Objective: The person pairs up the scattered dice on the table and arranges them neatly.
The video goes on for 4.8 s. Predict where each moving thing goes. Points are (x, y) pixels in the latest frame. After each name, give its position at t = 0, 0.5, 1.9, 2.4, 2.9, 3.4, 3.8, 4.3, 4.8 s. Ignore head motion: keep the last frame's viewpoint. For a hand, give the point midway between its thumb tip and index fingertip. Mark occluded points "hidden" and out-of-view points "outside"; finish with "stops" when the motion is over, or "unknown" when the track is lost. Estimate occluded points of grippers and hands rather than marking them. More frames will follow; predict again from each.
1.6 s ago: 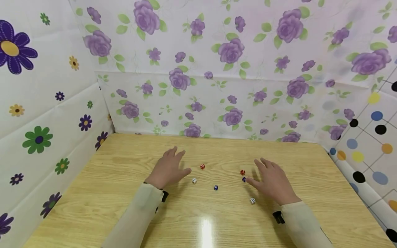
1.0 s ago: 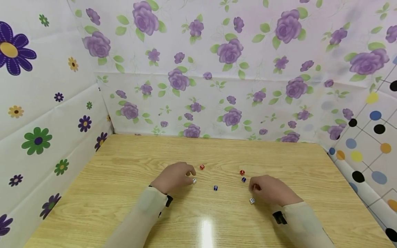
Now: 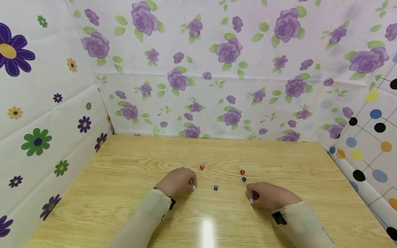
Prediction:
white die: (194, 185) (195, 190) (199, 198) (202, 201) (203, 201) (204, 203) (207, 206) stops
white die: (252, 200) (248, 203) (247, 203) (245, 204) (244, 204) (244, 205) (240, 207) stops
left hand: (192, 186) (193, 189) (195, 197) (198, 200) (199, 199) (200, 202) (204, 205) stops
right hand: (247, 199) (244, 202) (243, 202) (241, 203) (240, 202) (240, 203) (237, 205) stops

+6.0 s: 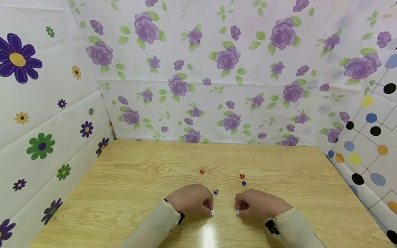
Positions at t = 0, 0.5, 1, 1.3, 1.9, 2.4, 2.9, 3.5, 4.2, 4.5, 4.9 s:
white die: (212, 212) (213, 214) (213, 213) (214, 214) (214, 215) (217, 218) (218, 218) (220, 220) stops
white die: (238, 212) (235, 215) (235, 214) (235, 214) (233, 216) (228, 219) (227, 219) (224, 220) stops
left hand: (208, 211) (209, 212) (208, 211) (208, 212) (210, 212) (213, 215) (213, 216) stops
right hand: (235, 209) (233, 211) (233, 209) (234, 209) (232, 212) (228, 215) (226, 217) (224, 217) stops

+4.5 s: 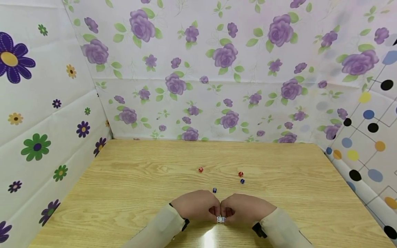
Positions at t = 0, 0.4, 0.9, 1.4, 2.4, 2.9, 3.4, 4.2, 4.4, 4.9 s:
blue die: (243, 181) (243, 181) (243, 181) hidden hidden hidden hidden (234, 187) (234, 188) (229, 192)
left hand: (214, 217) (213, 217) (213, 217) (208, 193) (209, 190) (208, 188) (209, 191) (210, 193) (211, 193) (213, 194)
right hand: (222, 217) (222, 217) (223, 217) (232, 194) (239, 182) (240, 183) (231, 184) (232, 187) (231, 187) (227, 192)

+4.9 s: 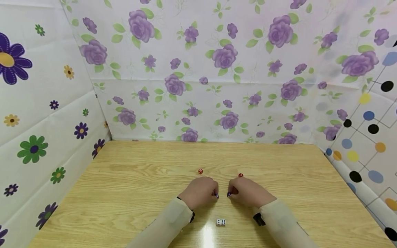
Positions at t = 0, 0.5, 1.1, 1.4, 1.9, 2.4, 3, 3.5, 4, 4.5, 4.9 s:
left hand: (213, 196) (213, 196) (213, 196) (214, 196) (215, 196) (215, 196) (215, 196) (215, 196) (214, 196) (207, 180) (198, 168)
right hand: (226, 193) (225, 194) (224, 196) (223, 196) (221, 196) (222, 197) (221, 196) (221, 196) (221, 196) (233, 181) (240, 173)

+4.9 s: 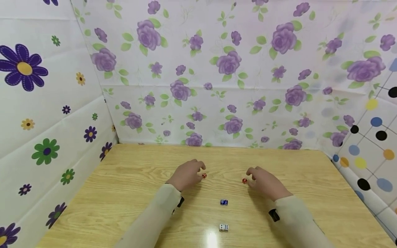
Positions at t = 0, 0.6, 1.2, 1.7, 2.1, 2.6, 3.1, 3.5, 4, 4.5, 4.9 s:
red die: (204, 176) (205, 175) (206, 176) (211, 180) (215, 181) (215, 181) (217, 182) (219, 184) stops
red die: (244, 180) (244, 180) (243, 180) (240, 183) (235, 182) (235, 182) (234, 182) (229, 184) stops
left hand: (201, 172) (199, 177) (200, 177) (207, 181) (213, 182) (212, 180) (214, 182) (215, 184) (214, 180) (216, 184) (216, 183)
right hand: (244, 177) (241, 181) (241, 181) (238, 182) (233, 182) (233, 182) (231, 182) (227, 184) stops

